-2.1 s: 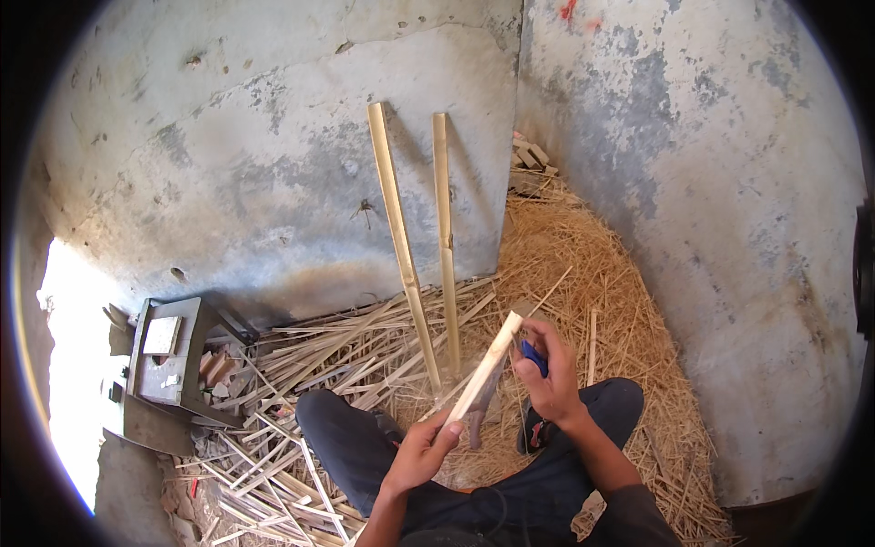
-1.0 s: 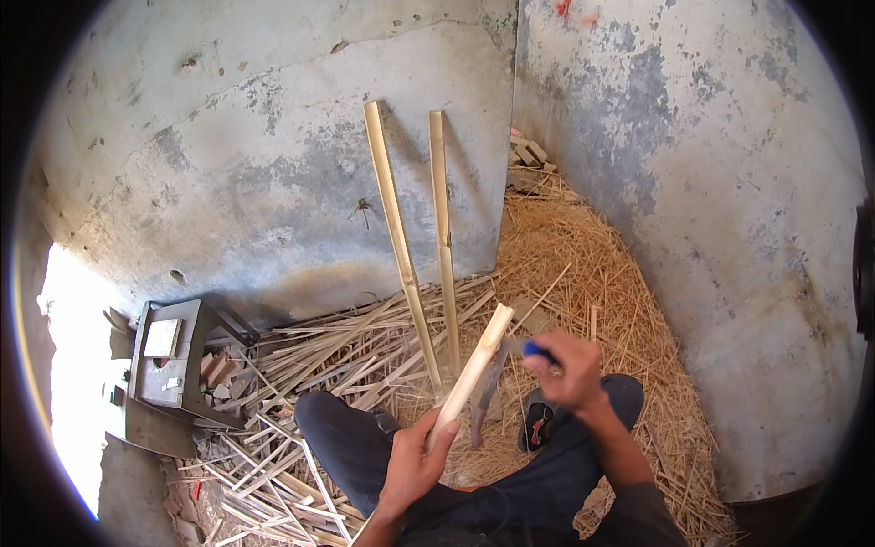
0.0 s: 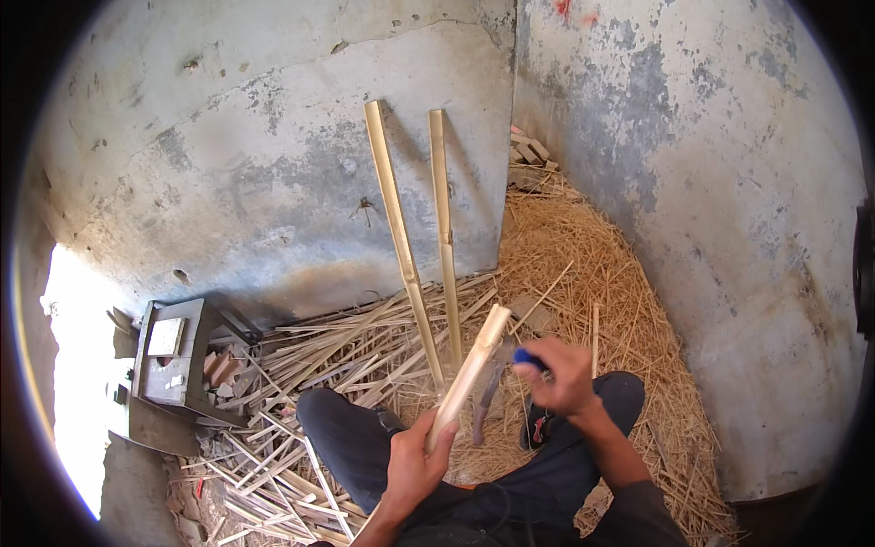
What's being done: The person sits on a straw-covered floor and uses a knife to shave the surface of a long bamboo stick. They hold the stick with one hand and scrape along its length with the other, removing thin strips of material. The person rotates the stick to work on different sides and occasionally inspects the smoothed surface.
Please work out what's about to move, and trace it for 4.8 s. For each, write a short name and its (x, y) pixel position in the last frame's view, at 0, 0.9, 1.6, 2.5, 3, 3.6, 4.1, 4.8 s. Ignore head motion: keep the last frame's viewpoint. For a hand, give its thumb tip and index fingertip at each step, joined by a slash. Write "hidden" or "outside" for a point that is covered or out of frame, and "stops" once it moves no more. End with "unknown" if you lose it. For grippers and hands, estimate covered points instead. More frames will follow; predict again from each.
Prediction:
long split bamboo stick: (440, 425) (441, 421) (439, 422) (438, 433) (442, 430) (412, 448) (434, 434) (434, 461)
blue-handled utility knife: (525, 358) (509, 356) (507, 371) (552, 342) (512, 362) (606, 294) (496, 366) (611, 276)
left hand: (456, 427)/(447, 415) (453, 425)/(442, 413) (454, 423)/(444, 413) (452, 433)/(442, 431) (460, 430)/(446, 429) (432, 441)/(422, 448) (449, 432)/(436, 431) (449, 451)/(438, 454)
right hand: (517, 362)/(528, 344) (501, 363)/(514, 348) (495, 380)/(508, 360) (542, 345)/(551, 331) (498, 371)/(513, 355) (598, 285)/(596, 292) (480, 376)/(494, 359) (589, 278)/(589, 278)

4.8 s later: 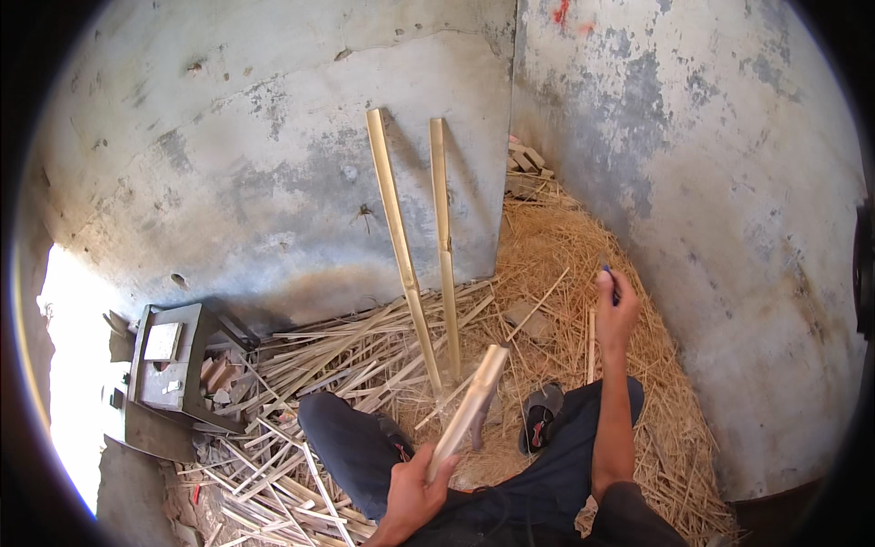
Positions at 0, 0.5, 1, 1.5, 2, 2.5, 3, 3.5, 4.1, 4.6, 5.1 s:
long split bamboo stick: (437, 462) (454, 437) (451, 425) (460, 425) (456, 421) (436, 451) (438, 428) (445, 424) (446, 422) (433, 427) (443, 425)
blue-handled utility knife: (610, 280) (550, 333) (555, 347) (512, 372) (511, 364) (617, 282) (507, 374) (510, 366) (513, 364) (538, 350) (504, 368)
left hand: (452, 452)/(441, 455) (477, 430)/(474, 427) (467, 400)/(480, 415) (480, 404)/(471, 409) (472, 400)/(463, 407) (444, 418)/(460, 429) (464, 410)/(468, 401) (471, 406)/(464, 398) (473, 404)/(469, 401) (457, 406)/(463, 403) (468, 408)/(461, 399)
right hand: (588, 283)/(588, 283) (517, 338)/(512, 328) (537, 356)/(539, 341) (500, 387)/(517, 364) (501, 377)/(517, 357) (597, 284)/(600, 282) (494, 389)/(508, 366) (498, 379)/(515, 360) (501, 373)/(517, 357) (525, 353)/(533, 339) (490, 381)/(505, 362)

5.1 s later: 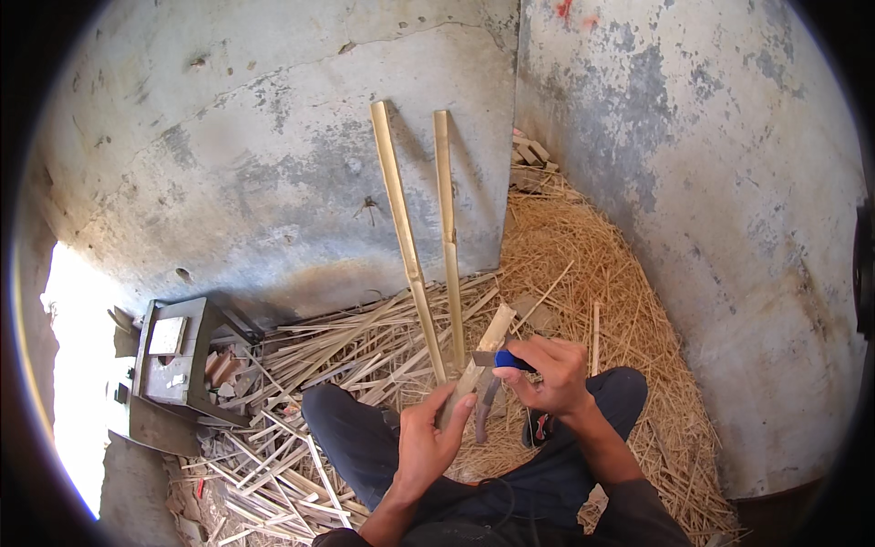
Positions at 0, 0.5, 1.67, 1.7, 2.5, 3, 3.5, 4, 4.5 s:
long split bamboo stick: (446, 417) (442, 422) (450, 428) (450, 428) (443, 433) (451, 423) (448, 426) (443, 426) (429, 449)
blue-handled utility knife: (507, 360) (509, 361) (504, 368) (505, 368) (509, 371) (492, 376) (500, 370) (496, 369) (599, 279)
left hand: (471, 400)/(464, 390) (470, 403)/(466, 395) (463, 401)/(479, 423) (463, 401)/(478, 423) (454, 404)/(460, 434) (465, 402)/(467, 410) (462, 404)/(463, 415) (459, 405)/(456, 412) (448, 419)/(447, 435)
right hand: (493, 373)/(508, 353) (494, 371)/(510, 353) (490, 382)/(504, 360) (491, 381)/(504, 359) (499, 381)/(513, 359) (481, 388)/(497, 368) (487, 380)/(505, 363) (481, 378)/(498, 361) (578, 290)/(578, 291)

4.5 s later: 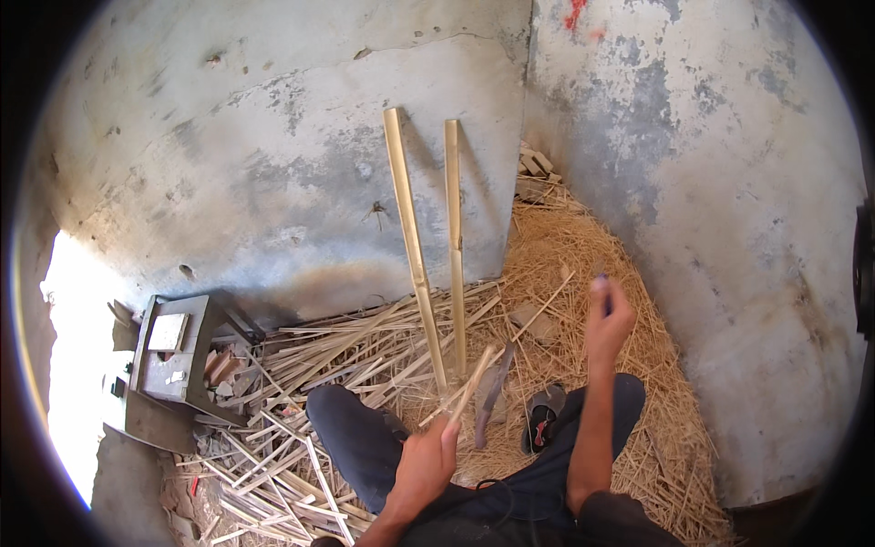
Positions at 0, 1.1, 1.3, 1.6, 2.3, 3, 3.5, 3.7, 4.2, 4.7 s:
long split bamboo stick: (435, 450) (467, 426) (462, 423) (463, 424) (444, 439) (464, 422) (455, 441) (433, 450) (469, 437) (465, 422)
blue-handled utility knife: (603, 289) (554, 347) (533, 368) (525, 368) (612, 303) (517, 367) (566, 325) (622, 298) (550, 347) (538, 362)
left hand: (454, 421)/(452, 437) (476, 398)/(485, 434) (473, 396)/(480, 433) (480, 397)/(480, 428) (460, 418)/(457, 451) (479, 399)/(478, 417) (470, 421)/(470, 438) (450, 423)/(451, 450) (483, 396)/(499, 425) (492, 388)/(500, 409)
right hand: (583, 298)/(582, 299) (543, 359)/(544, 337) (523, 382)/(535, 359) (513, 383)/(526, 359) (598, 303)/(601, 299) (505, 380)/(520, 360) (567, 320)/(570, 319) (613, 297)/(606, 299) (518, 357)/(512, 347) (530, 369)/(537, 352)

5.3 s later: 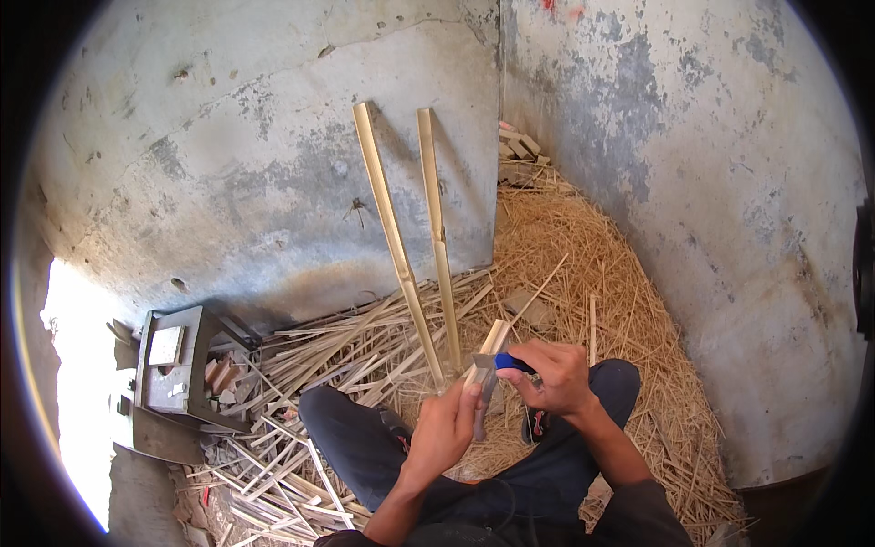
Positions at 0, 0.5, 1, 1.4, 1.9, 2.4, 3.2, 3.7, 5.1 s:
long split bamboo stick: (450, 420) (444, 432) (441, 429) (445, 426) (439, 432) (440, 428) (435, 426) (380, 460) (440, 427)
blue-handled utility knife: (506, 361) (529, 331) (492, 375) (491, 368) (516, 360) (500, 372) (497, 372) (651, 262) (500, 364)
left hand: (476, 388)/(476, 403) (467, 400)/(467, 419) (463, 397)/(462, 406) (469, 395)/(459, 398) (465, 403)/(459, 405) (466, 397)/(475, 406) (463, 401)/(459, 379) (401, 423)/(417, 409) (456, 393)/(466, 410)
right hand: (499, 372)/(509, 353) (534, 325)/(542, 316) (485, 388)/(495, 366) (485, 379)/(497, 361) (508, 366)/(518, 348) (489, 386)/(502, 366) (487, 383)/(503, 363) (643, 259)/(633, 263) (489, 378)/(504, 355)

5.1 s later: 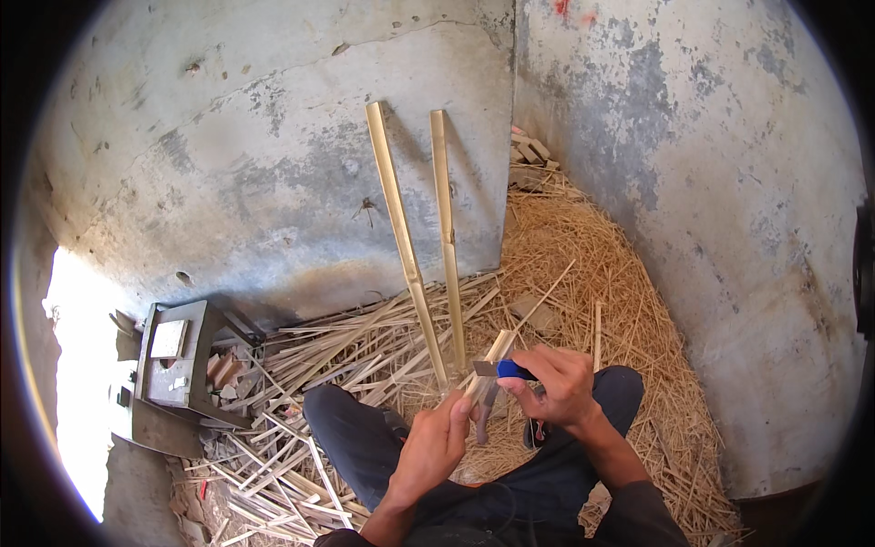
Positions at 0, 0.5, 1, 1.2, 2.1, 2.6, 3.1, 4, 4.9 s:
long split bamboo stick: (446, 431) (439, 441) (447, 434) (448, 432) (218, 381) (193, 359) (219, 418) (512, 307) (573, 294)
blue-handled utility knife: (509, 369) (533, 366) (507, 380) (507, 377) (570, 324) (558, 332) (518, 353) (659, 270) (695, 215)
left hand: (463, 397)/(472, 414) (458, 408)/(471, 418) (474, 409)/(474, 391) (473, 407)/(473, 388) (168, 333)/(205, 301) (78, 443)/(106, 439) unknown
right hand: (497, 382)/(513, 360) (522, 372)/(534, 353) (497, 393)/(513, 370) (500, 386)/(515, 364) (559, 327)/(563, 317) (538, 333)/(527, 332) (498, 359)/(483, 355) (662, 243)/(650, 244) (703, 183)/(680, 179)

